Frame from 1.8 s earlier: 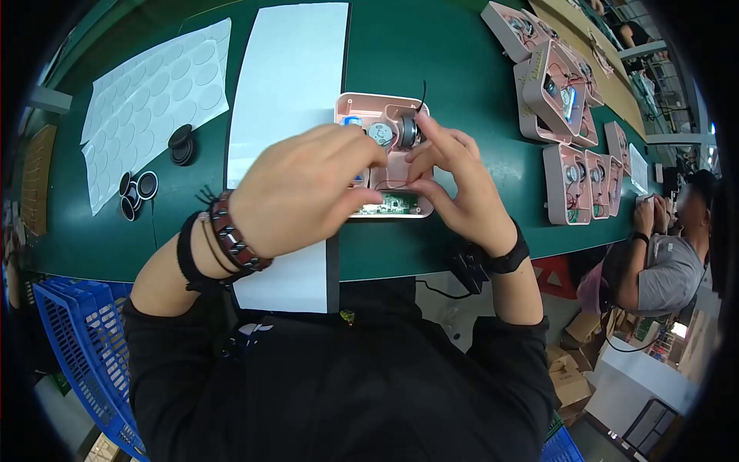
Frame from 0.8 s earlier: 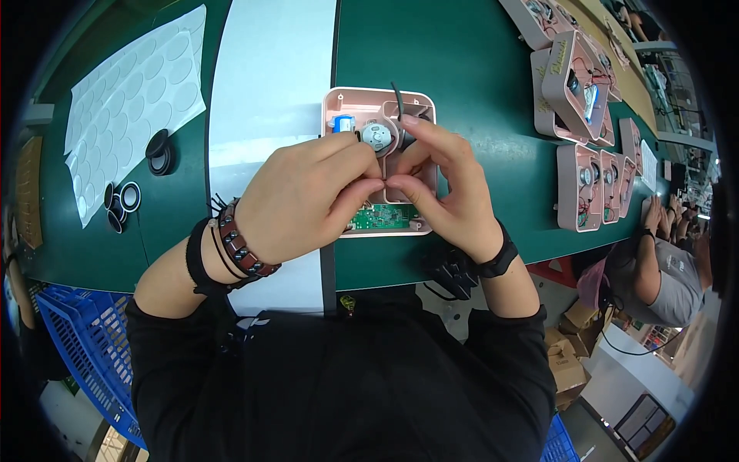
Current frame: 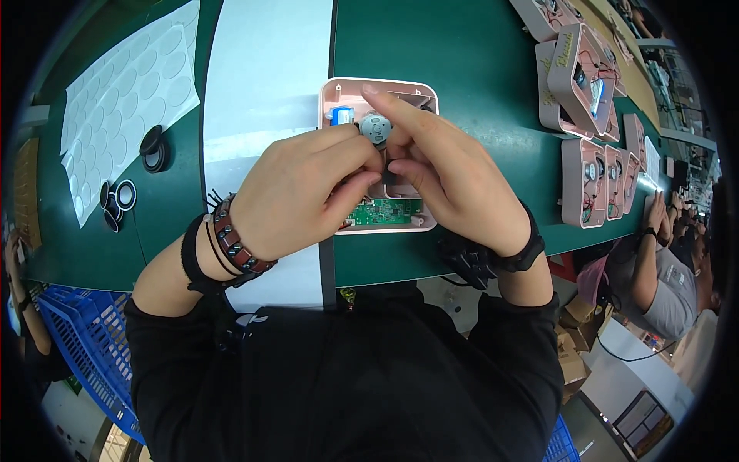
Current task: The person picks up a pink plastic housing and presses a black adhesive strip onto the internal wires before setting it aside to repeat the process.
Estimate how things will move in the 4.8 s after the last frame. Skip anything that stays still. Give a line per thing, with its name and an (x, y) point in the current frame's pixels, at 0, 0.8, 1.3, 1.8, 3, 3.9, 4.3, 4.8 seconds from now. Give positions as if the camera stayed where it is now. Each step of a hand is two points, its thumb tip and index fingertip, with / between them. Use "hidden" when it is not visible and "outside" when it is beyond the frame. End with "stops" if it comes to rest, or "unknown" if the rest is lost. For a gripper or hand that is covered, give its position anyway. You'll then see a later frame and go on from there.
left hand: (369, 179)/(363, 172) (366, 178)/(365, 170) (372, 175)/(375, 166) (372, 183)/(380, 174) (369, 186)/(363, 175) (376, 186)/(374, 177) (352, 180)/(366, 173) (351, 189)/(359, 184)
right hand: (403, 165)/(362, 91) (404, 183)/(407, 174) (411, 191)/(409, 180) (399, 183)/(408, 171) (392, 182)/(402, 165) (397, 177)/(408, 169) (393, 178)/(400, 175) (386, 193)/(396, 178)

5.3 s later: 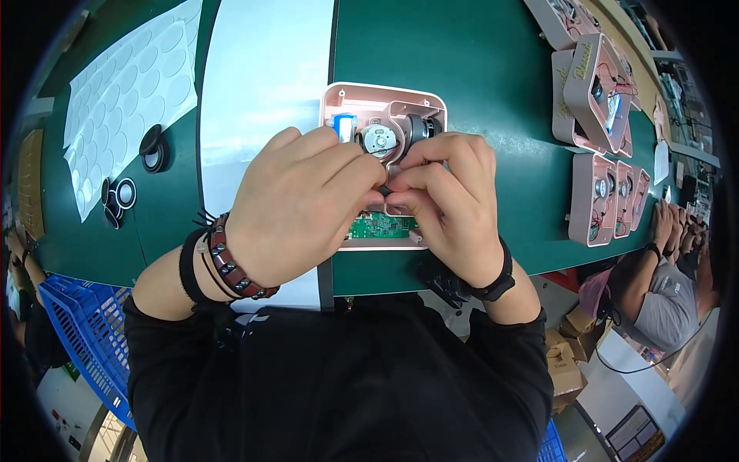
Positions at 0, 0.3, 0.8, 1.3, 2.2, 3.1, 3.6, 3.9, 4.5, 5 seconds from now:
pink plastic housing with electronics: (383, 165) (385, 166) (381, 165) (386, 167) (669, 196) (646, 182) stops
black adhesive strip: hidden hidden hidden hidden hidden hidden (355, 102) (348, 120) (337, 156) (373, 74)
left hand: (365, 196)/(369, 187) (364, 195)/(369, 189) (368, 190)/(366, 188) (373, 188)/(373, 187) (289, 240)/(308, 176) (300, 193)/(317, 126) (296, 182)/(308, 116) (297, 149)/(300, 123) (233, 67)/(234, 53) unknown
right hand: (394, 192)/(401, 184) (398, 194)/(405, 186) (393, 197)/(405, 186) (398, 183)/(407, 173) (642, 218)/(652, 203) (346, 144)/(353, 127) (350, 104)/(359, 91) (314, 132)/(310, 117) (347, 180)/(339, 153) (368, 155)/(373, 73)

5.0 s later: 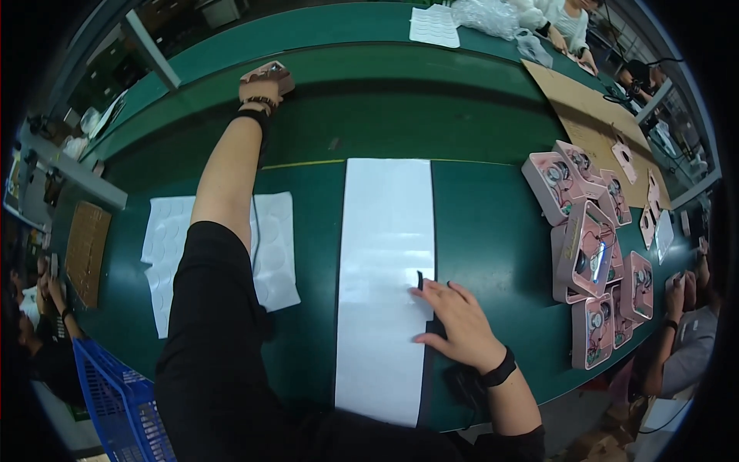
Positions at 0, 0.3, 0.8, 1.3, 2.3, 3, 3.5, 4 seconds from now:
pink plastic housing with electronics: (268, 80) (298, 103) (359, 419) (346, 420) (344, 394) (345, 394) (353, 389) (362, 391)
black adhesive strip: (420, 280) (406, 284) (374, 322) (379, 314) (379, 388) (377, 380) (377, 389) (382, 395)
left hand: (274, 93)/(269, 78) (293, 123)/(299, 99) (369, 401)/(367, 399) (376, 382)/(370, 373) (359, 383)/(359, 380) (361, 385)/(359, 381) (356, 385)/(358, 382) (352, 390)/(358, 388)
right hand: (417, 337)/(421, 282) (406, 342)/(406, 292) (402, 357)/(386, 331) (387, 369)/(373, 334) (384, 380)/(391, 379) (377, 388)/(385, 377) (386, 389)/(385, 386) (393, 390)/(386, 388)

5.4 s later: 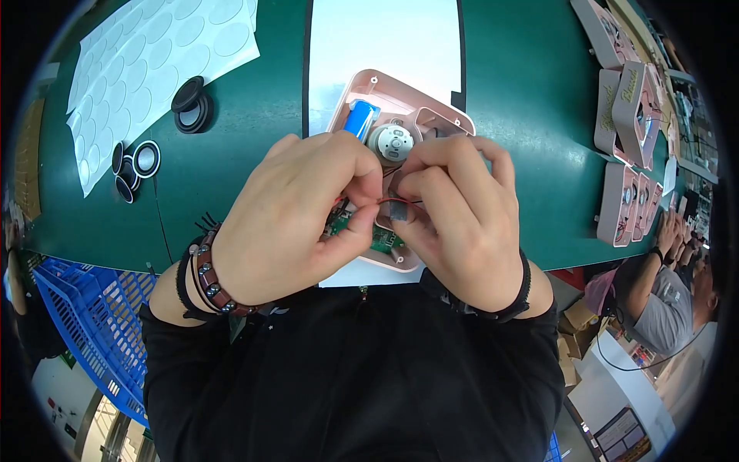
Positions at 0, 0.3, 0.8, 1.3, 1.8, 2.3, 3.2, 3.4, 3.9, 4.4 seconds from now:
black adhesive strip: (398, 211) (398, 208) (396, 197) (393, 186) (391, 176) (397, 191) (389, 181) (387, 179) (391, 188) (394, 196)
left hand: (356, 213)/(363, 194) (360, 205)/(371, 194) (373, 182)/(374, 172) (369, 181)/(369, 173) (363, 187)/(370, 175) (370, 185)/(376, 176) (372, 187)/(374, 186) (364, 179)/(364, 181) (365, 184)/(355, 189) (366, 193)/(362, 195)
right hand: (407, 210)/(411, 192) (410, 202)/(414, 193) (410, 174)/(416, 158) (402, 188)/(408, 179) (407, 183)/(409, 186) (411, 193)/(411, 198) (408, 185)/(413, 176) (401, 194)/(395, 185) (405, 192)/(399, 185) (389, 199)/(406, 194)

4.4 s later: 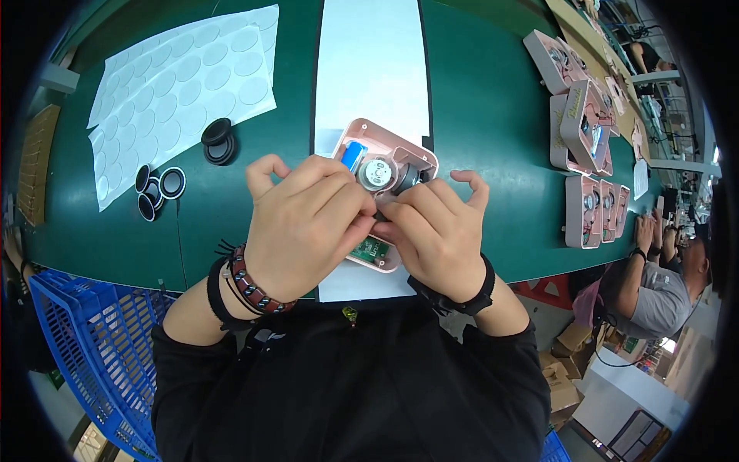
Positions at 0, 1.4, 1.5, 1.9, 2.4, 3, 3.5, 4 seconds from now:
pink plastic housing with electronics: (376, 194) (371, 206) (371, 206) (370, 206) (368, 187) (418, 153) (566, 206) (564, 211)
black adhesive strip: (380, 216) (361, 230) (362, 229) hidden hidden hidden hidden hidden
left hand: (359, 214)/(356, 213) (347, 231)/(345, 220) (345, 231)/(345, 218) (341, 220)/(345, 217) (344, 194)/(344, 195) (379, 294)/(413, 272) (335, 239)/(367, 189) (358, 246)/(386, 197)
right hand: (377, 220)/(389, 215) (369, 236)/(375, 227) (370, 235)/(374, 226) (368, 232)/(372, 225) (375, 206)/(380, 201) (417, 223)/(430, 214) (571, 183)/(590, 157) outside

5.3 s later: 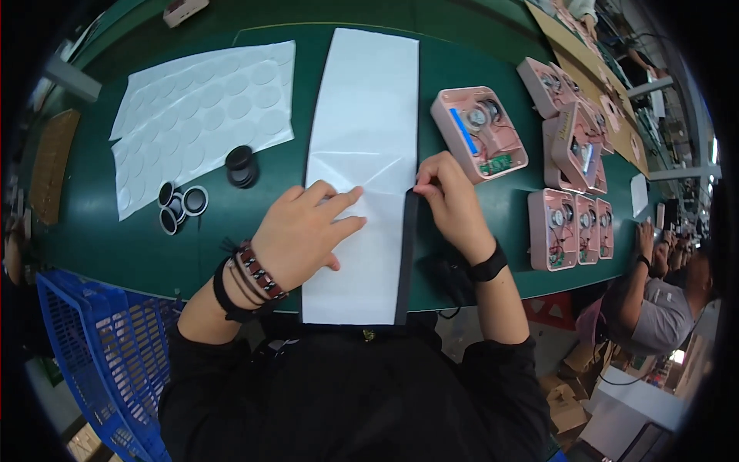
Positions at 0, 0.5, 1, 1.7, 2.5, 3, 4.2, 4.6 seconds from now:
pink plastic housing with electronics: (479, 133) (474, 154) (470, 210) (461, 207) (456, 220) stops
black adhesive strip: (412, 192) (431, 229) (452, 277) (471, 202) (482, 172) (463, 247) (449, 229) (449, 234)
left hand: (330, 261)/(359, 221) (324, 263)/(350, 225) (428, 276)/(442, 252) (415, 208)/(419, 156) (445, 248)/(455, 227) (432, 236)/(434, 230) stops
right hand: (412, 189)/(422, 179) (461, 196)/(471, 186) (441, 285)/(464, 271) (462, 250)/(477, 213) (450, 243)/(479, 181) (466, 247)/(473, 234) (451, 235)/(463, 229) (459, 228)/(474, 222)

